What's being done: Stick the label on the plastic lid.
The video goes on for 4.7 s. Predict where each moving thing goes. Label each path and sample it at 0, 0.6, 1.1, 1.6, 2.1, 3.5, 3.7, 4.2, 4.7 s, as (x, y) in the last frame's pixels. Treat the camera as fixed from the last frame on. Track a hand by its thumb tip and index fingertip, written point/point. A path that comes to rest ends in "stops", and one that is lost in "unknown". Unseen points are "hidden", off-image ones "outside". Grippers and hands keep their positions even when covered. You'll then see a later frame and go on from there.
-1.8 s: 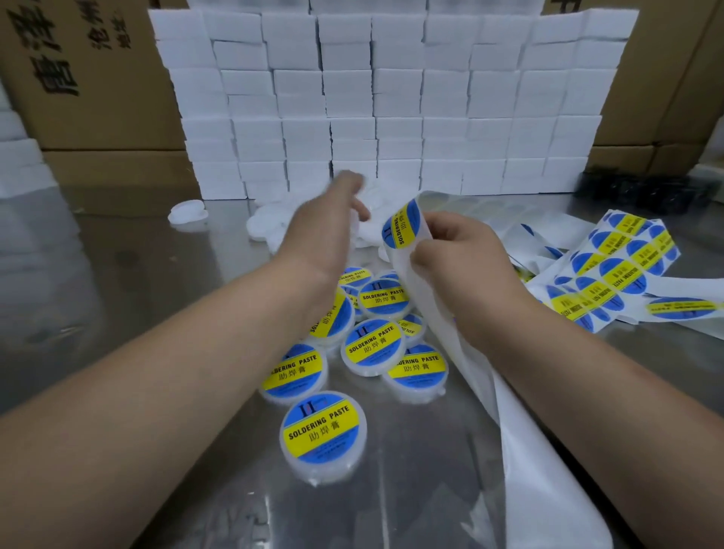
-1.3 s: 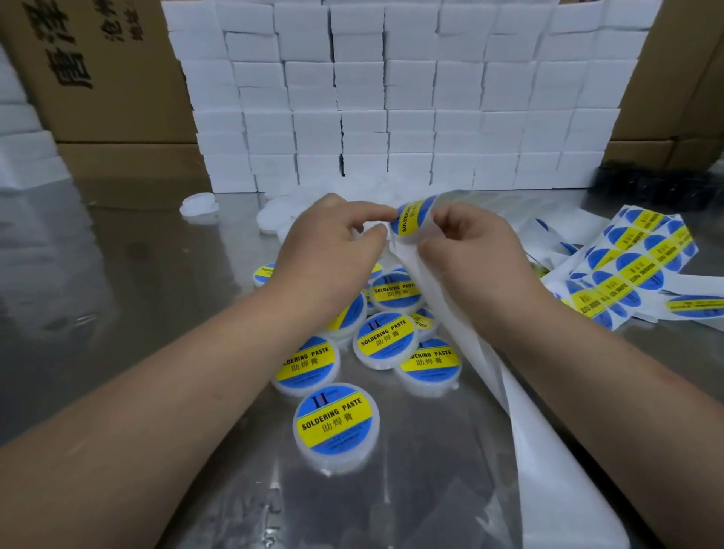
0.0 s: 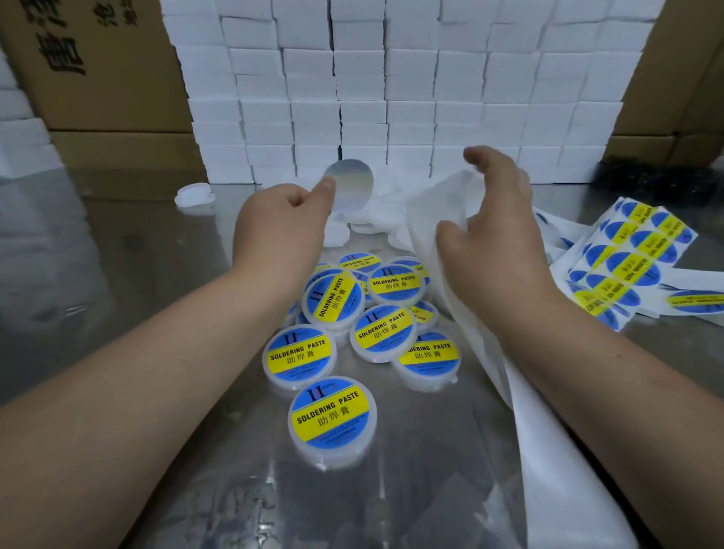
long strip of label backing paper: (475, 340) (477, 335) (473, 334) (463, 352) (464, 354) (467, 359) stops
round white plastic lid: hidden hidden hidden (352, 213) (367, 225) (373, 232) (372, 231) (381, 224) (386, 246)
round blue and yellow label: (347, 186) (403, 210) (408, 191) (374, 218) (374, 223) (374, 231) (374, 230) (382, 225) (388, 245)
left hand: (325, 169)/(316, 217) (387, 200)/(335, 235) (307, 184)/(310, 156) (340, 188)/(353, 163) (361, 193)/(383, 180) (380, 214)/(391, 181) (378, 216)/(392, 184) (388, 213)/(411, 177) (376, 193)/(410, 201)
right hand: (450, 223)/(449, 152) (430, 192)/(417, 228) (426, 194)/(419, 216) (391, 220)/(387, 238) (397, 223)/(391, 245) (399, 230)/(397, 261) (397, 232)/(398, 263) (391, 229)/(424, 263) (381, 218)/(408, 251)

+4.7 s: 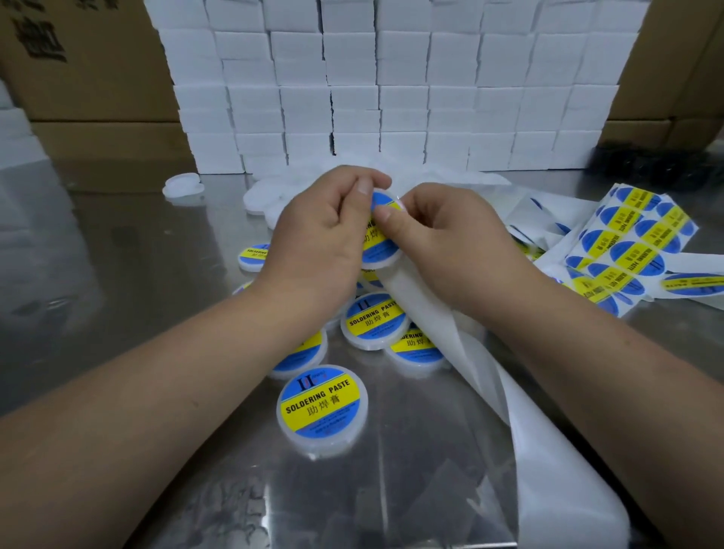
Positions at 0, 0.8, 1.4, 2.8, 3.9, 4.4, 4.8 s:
long strip of label backing paper: (458, 345) (439, 337) (413, 329) (405, 348) (456, 319) (446, 319) (432, 319)
round white plastic lid: (377, 231) (323, 330) stops
round blue and yellow label: (378, 230) (323, 328) stops
round blue and yellow label: hidden hidden hidden (372, 231) (467, 178) (445, 187) (403, 200)
left hand: (366, 176)/(400, 182) (367, 191)/(380, 176) (373, 190)/(390, 162) (362, 184)/(362, 162) (375, 221)/(388, 172) (368, 151)/(355, 156) (378, 164)/(385, 141)
right hand: (370, 201)/(399, 236) (410, 214)/(392, 146) (433, 154)/(418, 209) (392, 245)/(371, 254) (470, 196)/(458, 187) (443, 213)/(433, 190) (413, 225)/(383, 196)

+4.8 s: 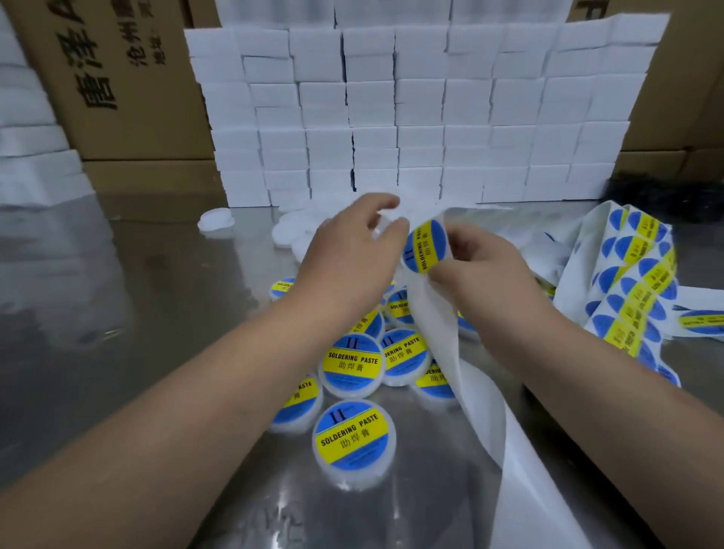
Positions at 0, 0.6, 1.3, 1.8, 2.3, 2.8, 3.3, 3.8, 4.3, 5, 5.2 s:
long strip of label backing paper: (452, 357) (445, 362) (447, 359) (452, 354) (465, 362) (476, 356) (450, 370) (448, 372) (446, 373) (441, 379) (454, 376)
round white plastic lid: hidden hidden (365, 260) (332, 236) (337, 238) (333, 235) (363, 250) (374, 261) (374, 260) (361, 253) (316, 228)
round blue and yellow label: (424, 246) (404, 254) (405, 245) (375, 220) (411, 233) (432, 222) (383, 258) (376, 260) (376, 260) (363, 253) (318, 227)
left hand: (401, 214)/(407, 191) (392, 255)/(405, 228) (397, 248)/(399, 244) (350, 206)/(351, 217) (385, 226)/(361, 208) (340, 234)/(346, 211) (351, 209)/(376, 196) (389, 239)/(399, 212) (392, 240)/(395, 212) (373, 226)/(379, 202) (326, 202)/(322, 182)
right hand: (433, 268)/(406, 242) (403, 261)/(387, 266) (409, 254)/(397, 263) (453, 251)/(444, 172) (445, 208)/(418, 257) (452, 224)/(444, 244) (405, 251)/(405, 269) (395, 258)/(388, 278) (397, 257)/(392, 280) (388, 264)/(378, 272) (415, 252)/(420, 280)

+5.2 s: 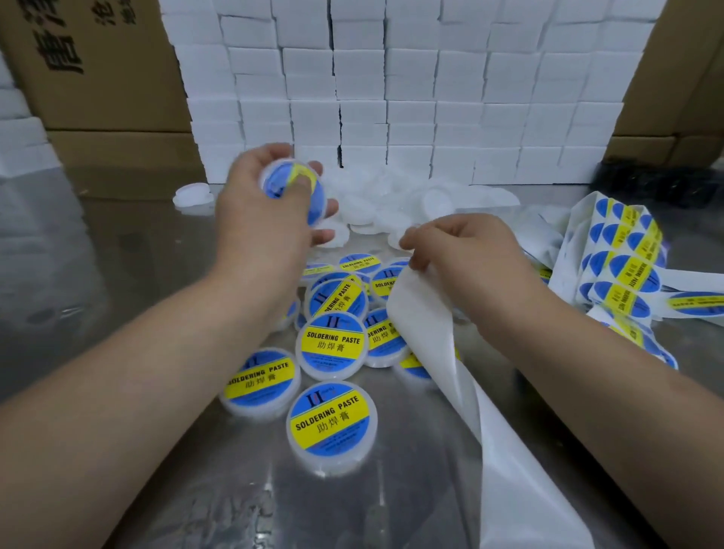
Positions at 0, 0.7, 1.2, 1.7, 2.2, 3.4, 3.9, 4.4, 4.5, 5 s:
long strip of label backing paper: (441, 357) (433, 351) (458, 347) (430, 349) (410, 336) (454, 334) (455, 328) (459, 331) (453, 332) (451, 339)
round white plastic lid: (293, 191) (368, 244) (350, 249) (361, 289) stops
round blue and yellow label: (295, 190) (369, 242) (351, 247) (361, 286) stops
round white plastic lid: hidden hidden hidden hidden hidden hidden (339, 235) (343, 183) (337, 152) (370, 214)
round blue and yellow label: hidden hidden hidden hidden hidden (457, 192) (463, 199) (447, 199) (444, 198) (412, 203)
left hand: (307, 167)/(302, 143) (373, 192)/(391, 212) (341, 188)/(364, 225) (374, 201)/(392, 198) (358, 196)/(371, 169) (349, 183)/(352, 165) (337, 234)/(335, 223) (345, 185)/(341, 194) (340, 165)/(339, 162) (382, 200)/(410, 196)
right hand: (403, 225)/(407, 256) (379, 227)/(402, 266) (420, 227)/(402, 205) (401, 235)/(398, 170) (446, 169)/(427, 232) (454, 229)/(431, 198) (464, 228)/(457, 156) (458, 227)/(452, 161) (448, 220)/(443, 183) (414, 245)/(383, 205)

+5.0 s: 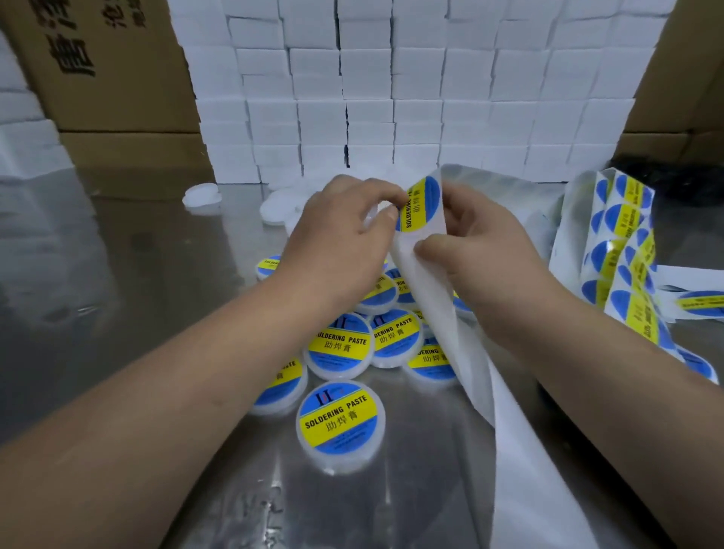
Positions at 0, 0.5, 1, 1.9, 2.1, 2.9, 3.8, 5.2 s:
long strip of label backing paper: (458, 340) (473, 332) (478, 334) (472, 333) (475, 333) (447, 344) (453, 349) (454, 354)
round white plastic lid: (378, 215) (362, 234) (353, 227) (335, 216) (331, 215) (365, 229) (372, 234) (386, 243)
round blue and yellow label: (420, 204) (395, 226) (333, 175) (408, 209) (419, 208) (370, 233) (374, 234) (387, 240)
left hand: (390, 201)/(418, 197) (409, 232)/(407, 219) (315, 164)/(323, 199) (401, 218)/(366, 208) (353, 212)/(345, 197) (363, 179)/(394, 186) (391, 214)/(398, 184) (377, 189)/(397, 216)
right hand: (421, 246)/(391, 206) (405, 233)/(399, 250) (433, 224)/(441, 179) (434, 205)/(422, 223) (442, 206)/(431, 220) (391, 228)/(381, 238) (400, 222)/(390, 249) (391, 218)/(421, 263)

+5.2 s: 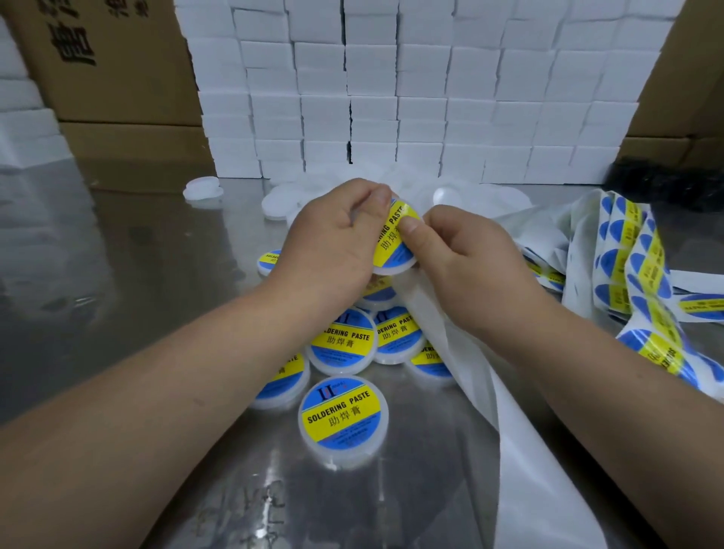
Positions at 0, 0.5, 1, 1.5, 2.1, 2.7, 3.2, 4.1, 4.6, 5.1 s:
long strip of label backing paper: (458, 351) (465, 352) (456, 344) (453, 329) (486, 331) (486, 355) (451, 338) (475, 335) (479, 342) (482, 346)
round white plastic lid: (391, 238) (396, 248) (368, 273) stops
round blue and yellow label: (393, 235) (396, 244) (368, 269) stops
round white plastic lid: hidden hidden hidden hidden (305, 224) (305, 224) (311, 224) (316, 224) (323, 211) hidden
left hand: (384, 184)/(404, 211) (380, 185)/(355, 241) (361, 211)/(362, 202) (385, 224)/(411, 188) (391, 257)/(447, 249) (421, 209)/(436, 177) (417, 213)/(401, 161) (314, 229)/(312, 213) (326, 217)/(327, 220) (352, 129)/(342, 117)
right hand: (398, 213)/(426, 259) (424, 193)/(430, 261) (447, 223)/(468, 152) (460, 176)/(478, 166) (464, 219)/(469, 199) (434, 241)/(394, 228) (402, 214)/(378, 226) (450, 243)/(436, 173) (444, 219)/(434, 186) (441, 210)/(442, 235)

